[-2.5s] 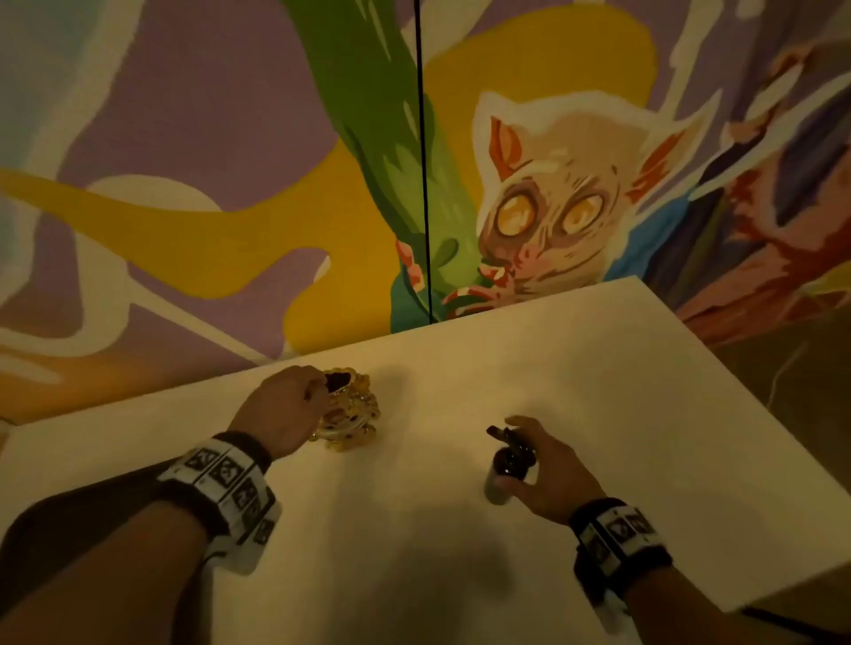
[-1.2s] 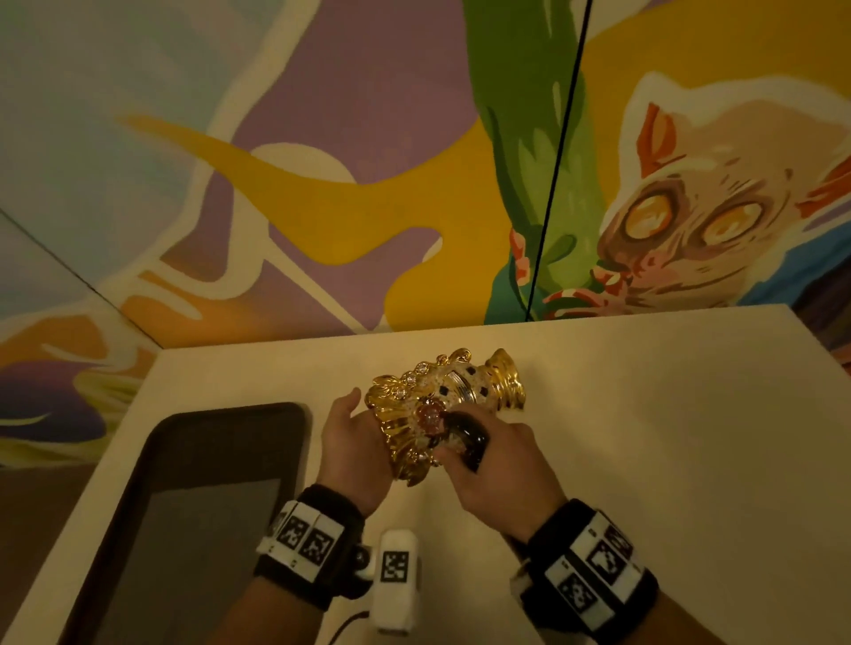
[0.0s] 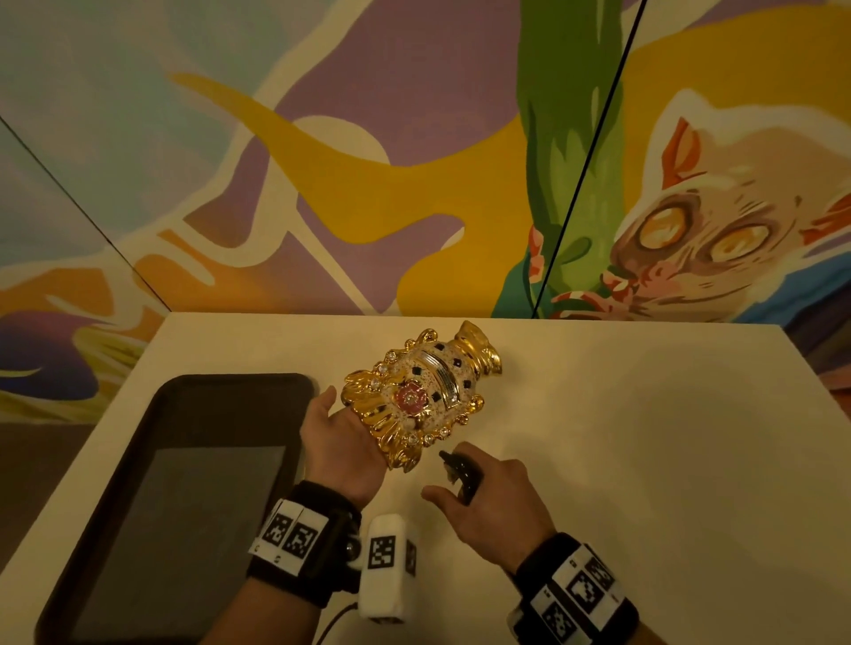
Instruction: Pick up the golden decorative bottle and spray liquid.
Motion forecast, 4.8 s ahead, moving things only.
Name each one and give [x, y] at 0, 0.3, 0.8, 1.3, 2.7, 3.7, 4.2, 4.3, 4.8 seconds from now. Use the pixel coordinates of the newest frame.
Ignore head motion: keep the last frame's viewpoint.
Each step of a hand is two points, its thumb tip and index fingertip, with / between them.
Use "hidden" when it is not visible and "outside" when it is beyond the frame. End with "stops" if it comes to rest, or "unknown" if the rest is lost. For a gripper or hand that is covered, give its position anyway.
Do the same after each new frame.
golden decorative bottle: [423, 392] [422, 392] [422, 407] [425, 412] [458, 429] [455, 428] [446, 439] [446, 441] [422, 420]
black spray bottle: [468, 485] [479, 489] [547, 444] [547, 440] [566, 470] [573, 488] [576, 487] [571, 487] [564, 472]
left hand: [340, 385]/[392, 377] [338, 386]/[393, 379] [331, 390]/[397, 391] [336, 393]/[400, 396] [472, 431]/[439, 436] [444, 354]/[432, 392] [431, 355]/[415, 403] [436, 351]/[423, 406] [350, 377]/[401, 437]
right hand: [415, 486]/[438, 460] [424, 490]/[446, 464] [497, 421]/[518, 416] [496, 415]/[520, 413] [545, 450]/[544, 436] [540, 484]/[562, 442] [542, 498]/[556, 439] [536, 490]/[555, 436] [522, 455]/[537, 408]

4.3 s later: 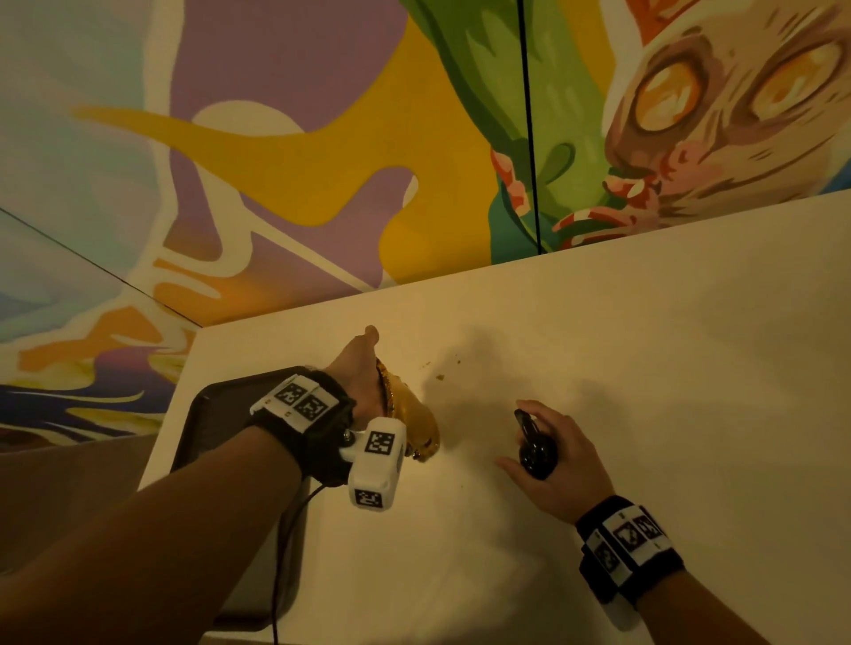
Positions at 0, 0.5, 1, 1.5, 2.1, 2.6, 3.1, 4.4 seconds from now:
golden decorative bottle: [411, 418] [378, 402] [349, 361] [327, 354] [309, 357] [320, 361] [316, 363] [394, 408]
black spray bottle: [536, 455] [499, 447] [391, 446] [377, 463] [438, 384] [366, 399] [344, 448] [538, 422]
left hand: [376, 328]/[388, 383] [285, 374]/[366, 420] [256, 371]/[331, 359] [233, 379]/[305, 356] [215, 382]/[283, 359] [228, 372]/[306, 358] [223, 378]/[297, 371] [392, 335]/[392, 372]
right hand: [496, 463]/[514, 400] [453, 433]/[458, 377] [345, 446]/[345, 403] [330, 471]/[330, 423] [391, 370]/[394, 334] [312, 409]/[325, 360] [305, 456]/[302, 410] [506, 412]/[530, 365]

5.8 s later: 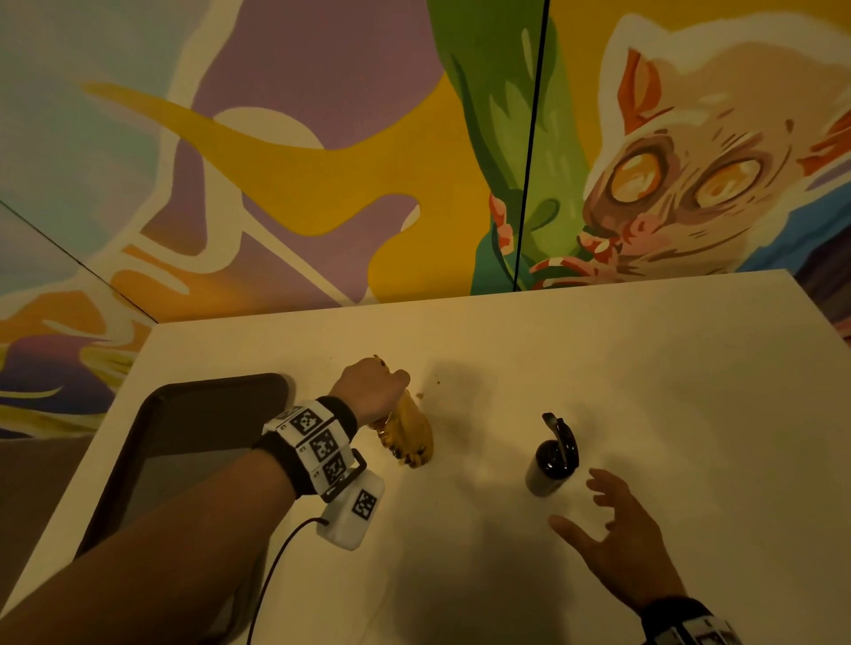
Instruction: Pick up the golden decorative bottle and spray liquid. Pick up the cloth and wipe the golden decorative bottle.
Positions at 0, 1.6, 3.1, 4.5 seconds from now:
golden decorative bottle: [406, 428] [374, 409] [428, 411] [370, 488]
gray cloth: [173, 479] [151, 523] [464, 502] [440, 439]
left hand: [399, 377]/[385, 393] [214, 540]/[188, 501] [425, 394]/[419, 395] [331, 593]/[355, 539]
right hand: [550, 523]/[588, 471] [400, 397]/[388, 387] [472, 465]/[462, 428] [442, 444]/[449, 432]

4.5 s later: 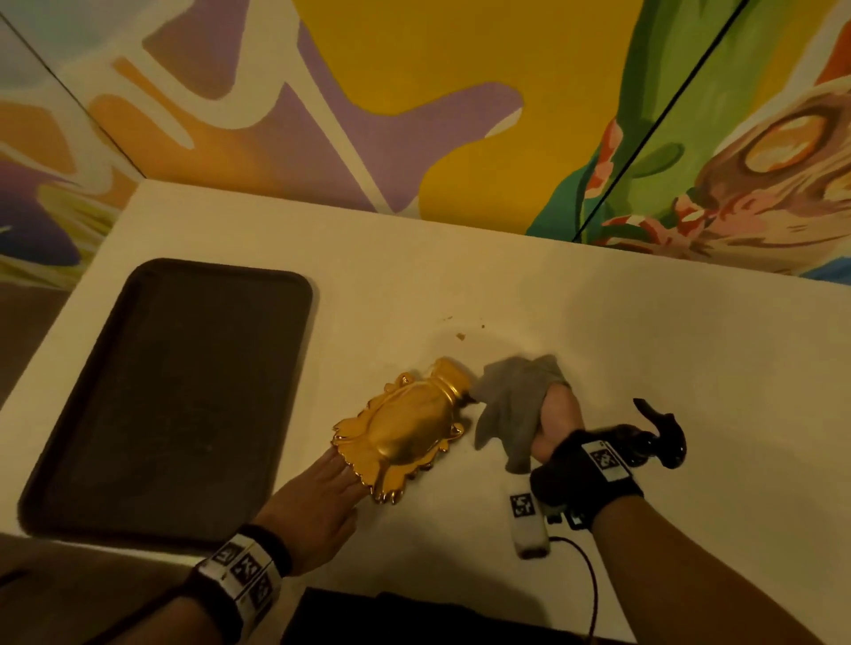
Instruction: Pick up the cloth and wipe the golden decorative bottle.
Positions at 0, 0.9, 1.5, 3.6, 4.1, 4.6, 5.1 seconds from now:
golden decorative bottle: [403, 427] [403, 429] [401, 431] [428, 330] [425, 334] [439, 346] [389, 372]
gray cloth: [516, 402] [514, 411] [505, 420] [344, 368] [375, 383] [362, 390] [388, 386]
left hand: [355, 527]/[381, 476] [315, 540]/[348, 481] [314, 439]/[360, 444] [283, 345]/[363, 331] [285, 341]/[381, 334] [292, 328]/[394, 328] [278, 327]/[384, 331]
right hand: [491, 398]/[495, 385] [497, 460]/[497, 433] [505, 498]/[466, 440] [342, 395]/[353, 346] [390, 364]/[390, 337] [368, 394]/[361, 360] [398, 368]/[393, 348]

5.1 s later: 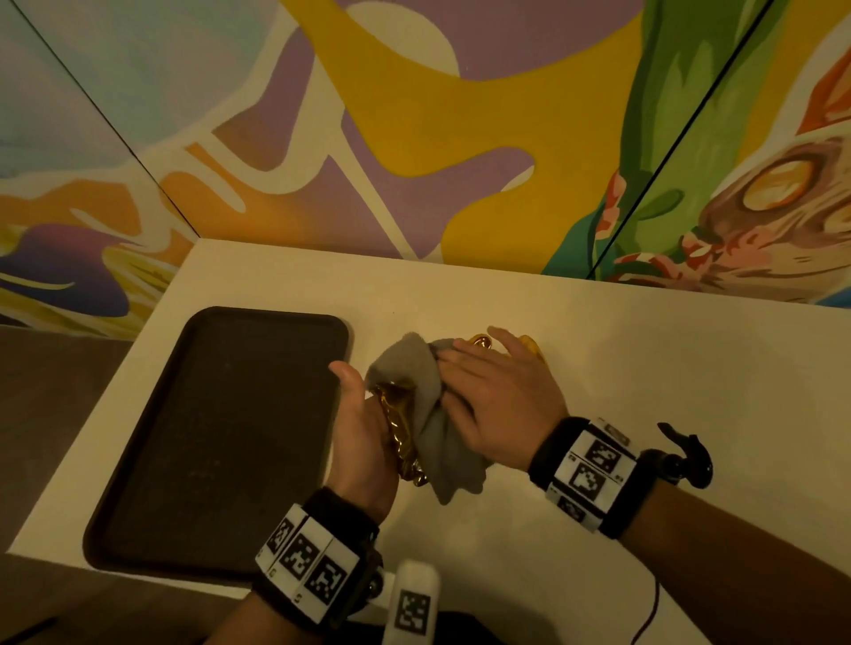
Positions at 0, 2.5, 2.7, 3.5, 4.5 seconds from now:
golden decorative bottle: [432, 399] hidden [424, 333] [467, 358] [440, 392]
gray cloth: [431, 412] hidden [421, 360] [400, 349] [432, 342]

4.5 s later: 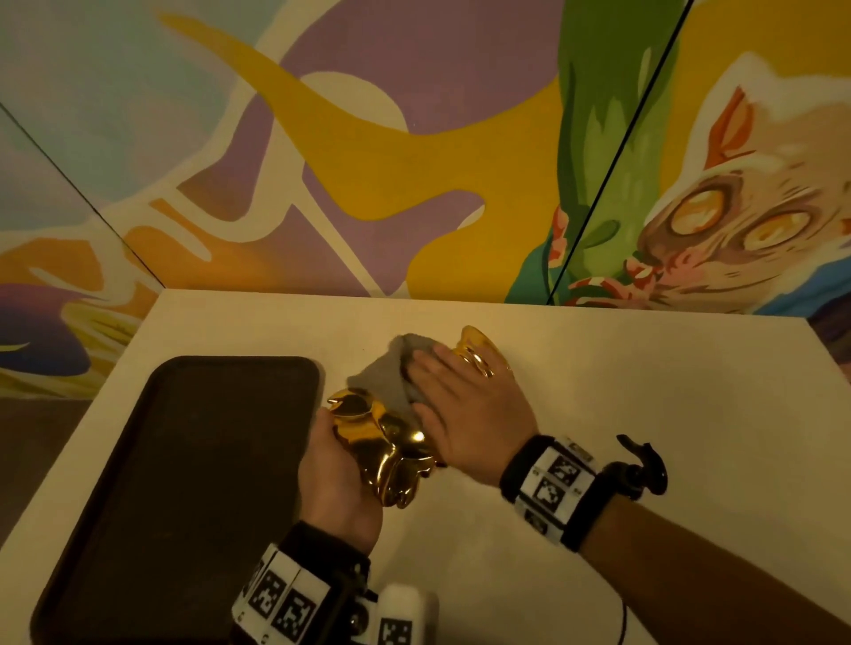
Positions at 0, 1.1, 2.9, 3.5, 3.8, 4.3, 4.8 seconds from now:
golden decorative bottle: [406, 423] [388, 433] [380, 438] [371, 437] [384, 458] [367, 442] [367, 427]
gray cloth: [395, 375] [432, 362] [451, 349] [436, 366] [481, 429] [461, 402] [453, 367]
left hand: [335, 398]/[371, 394] [304, 420]/[333, 412] [283, 434]/[314, 429] [306, 434]/[297, 429] [289, 430]/[328, 432] [288, 436]/[301, 436] [293, 435]/[317, 434]
right hand: [415, 406]/[412, 371] [459, 400]/[438, 371] [460, 349]/[455, 339] [452, 380]/[443, 373] [444, 378]/[449, 393] [476, 375]/[469, 370] [438, 385]/[440, 382]

